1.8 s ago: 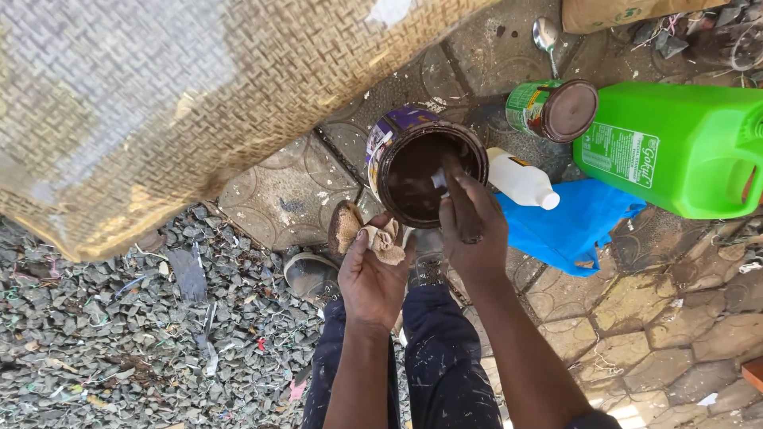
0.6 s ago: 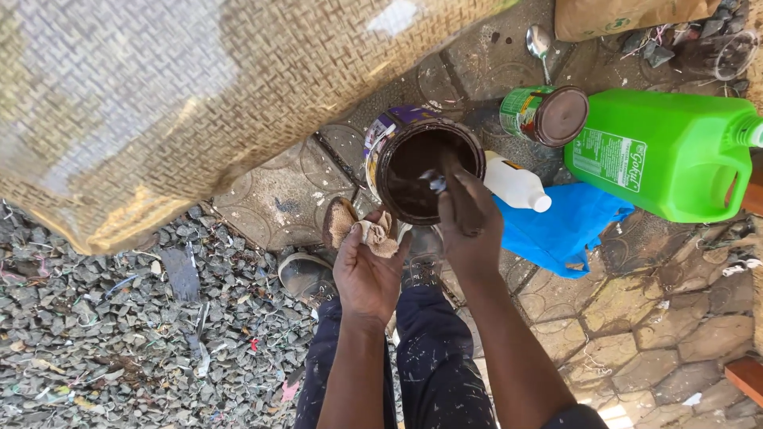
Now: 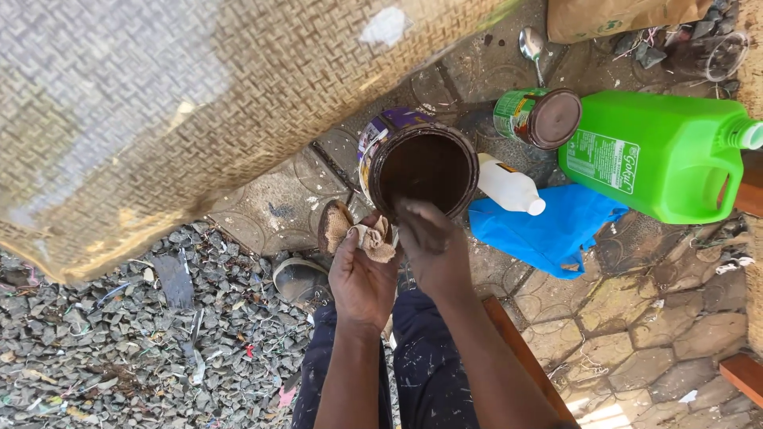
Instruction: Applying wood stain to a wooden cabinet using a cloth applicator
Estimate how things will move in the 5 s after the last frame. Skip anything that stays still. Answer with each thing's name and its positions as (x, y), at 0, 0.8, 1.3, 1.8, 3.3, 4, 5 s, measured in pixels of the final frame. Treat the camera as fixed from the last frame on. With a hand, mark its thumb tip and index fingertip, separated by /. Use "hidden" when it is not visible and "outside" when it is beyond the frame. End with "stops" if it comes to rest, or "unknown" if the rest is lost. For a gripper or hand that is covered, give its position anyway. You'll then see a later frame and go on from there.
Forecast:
flat brown stirring stick: (417, 222) (431, 219) (426, 205) (449, 192) (439, 200) (425, 207) (463, 210)
left hand: (356, 231)/(372, 215) (362, 231)/(376, 214) (359, 239)/(368, 223) (362, 238)/(371, 221) (363, 228)/(358, 210) (368, 224)/(352, 218) (366, 226)/(358, 212)
right hand: (409, 217)/(408, 202) (424, 219)/(430, 199) (416, 202)/(416, 186) (440, 201)/(441, 181) (429, 210)/(433, 184) (408, 211)/(411, 194) (447, 221)/(452, 200)

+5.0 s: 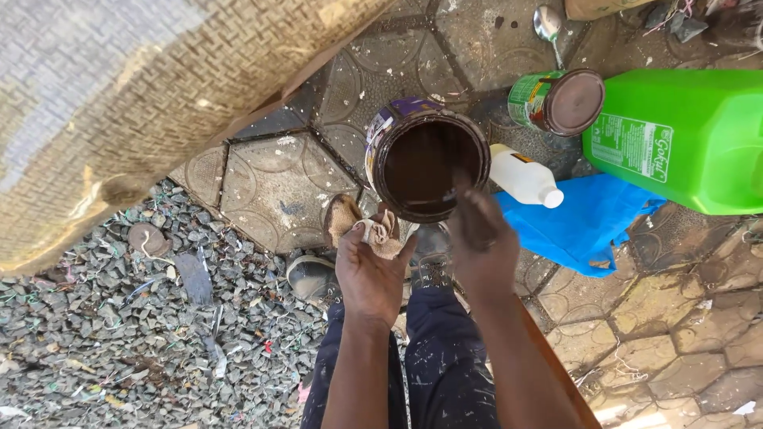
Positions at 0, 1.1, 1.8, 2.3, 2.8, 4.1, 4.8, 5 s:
flat brown stirring stick: (469, 206) (465, 205) (430, 235) (442, 188) (465, 207) (489, 279) (503, 290) (486, 241)
stained beige cloth applicator: (362, 228) (362, 232) (366, 233) (365, 229) (362, 223) (366, 250) (372, 249) (375, 249)
left hand: (364, 224)/(360, 211) (361, 219)/(354, 210) (365, 225)/(353, 215) (365, 218)/(353, 212) (359, 217)/(351, 211) (370, 251)/(393, 233) stops
right hand: (452, 219)/(456, 197) (438, 215)/(452, 198) (426, 242)/(417, 220) (434, 187)/(426, 164) (443, 215)/(453, 194) (524, 331)/(528, 284) (542, 358)/(534, 324) (517, 302)/(516, 265)

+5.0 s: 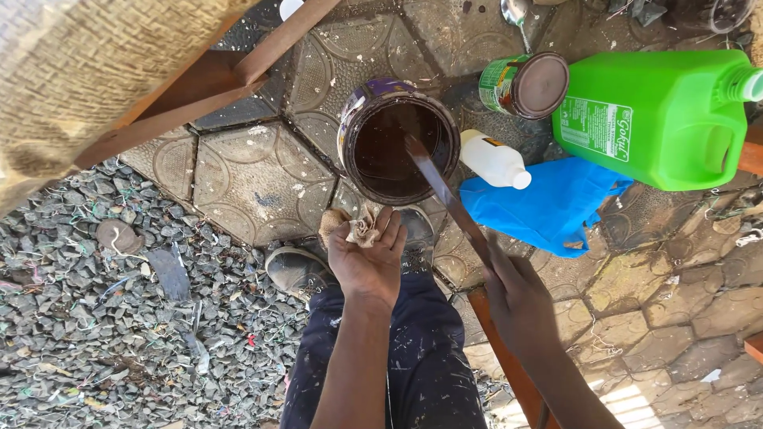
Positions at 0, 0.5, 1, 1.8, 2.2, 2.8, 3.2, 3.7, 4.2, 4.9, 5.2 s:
flat brown stirring stick: (459, 214) (486, 255) (427, 192) (459, 213) (494, 256) (479, 246) (433, 176) (524, 235) (553, 75) (549, 90) (549, 90)
stained beige cloth applicator: (352, 226) (353, 225) (360, 223) (361, 223) (357, 224) (359, 222) (360, 222) (380, 216) (432, 197) (453, 189) (426, 225)
left hand: (348, 227)/(369, 209) (349, 226)/(367, 210) (356, 223)/(372, 209) (357, 224)/(377, 208) (353, 223)/(372, 208) (357, 223)/(379, 207) (358, 222)/(375, 206) (394, 209)/(400, 204) (462, 209)/(459, 214) (339, 178)/(326, 155) (347, 194)/(348, 171)
right hand: (489, 272)/(488, 236) (514, 302)/(517, 274) (459, 241)/(447, 223) (482, 267)/(485, 232) (524, 305)/(522, 275) (514, 279)/(499, 280) (482, 237)/(470, 219) (528, 292)/(553, 265) (547, 144)/(564, 134) (442, 210)/(443, 205) (422, 253)/(430, 232)

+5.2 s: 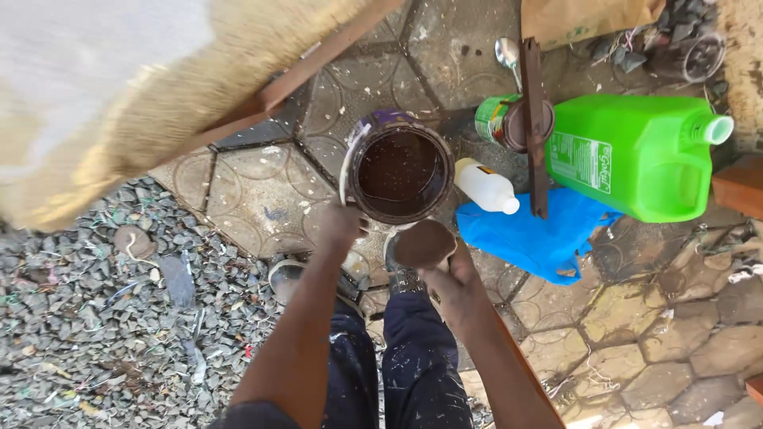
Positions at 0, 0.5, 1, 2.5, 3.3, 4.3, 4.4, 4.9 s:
open purple and white can of wood stain: (397, 168) (315, 342) hidden hidden hidden hidden hidden hidden
stained beige cloth applicator: (423, 245) outside hidden hidden hidden hidden hidden hidden
left hand: (352, 215)/(354, 194) (312, 420)/(319, 377) unknown
right hand: (418, 271)/(427, 252) outside unknown

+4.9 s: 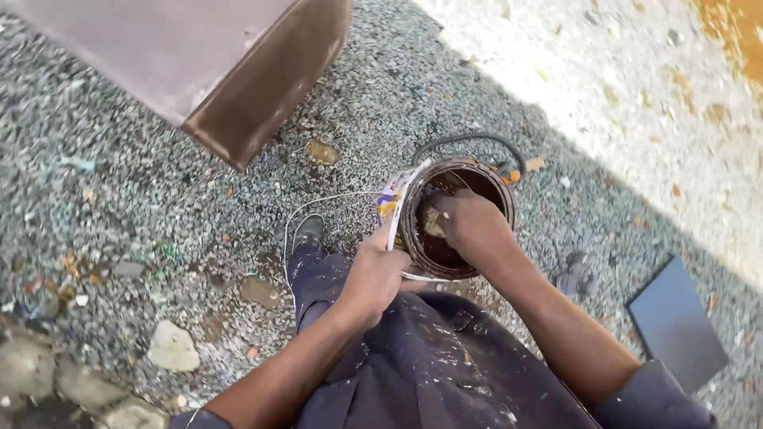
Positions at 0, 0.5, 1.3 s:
open purple and white can of wood stain: (447, 219) (458, 247) (432, 255)
stained beige cloth applicator: (436, 217) (449, 247) (460, 257)
left hand: (409, 264)/(397, 215) (432, 298)/(405, 245) (409, 302)/(381, 249)
right hand: (443, 220)/(438, 213) (457, 237)/(447, 237) (443, 234)/(440, 241)

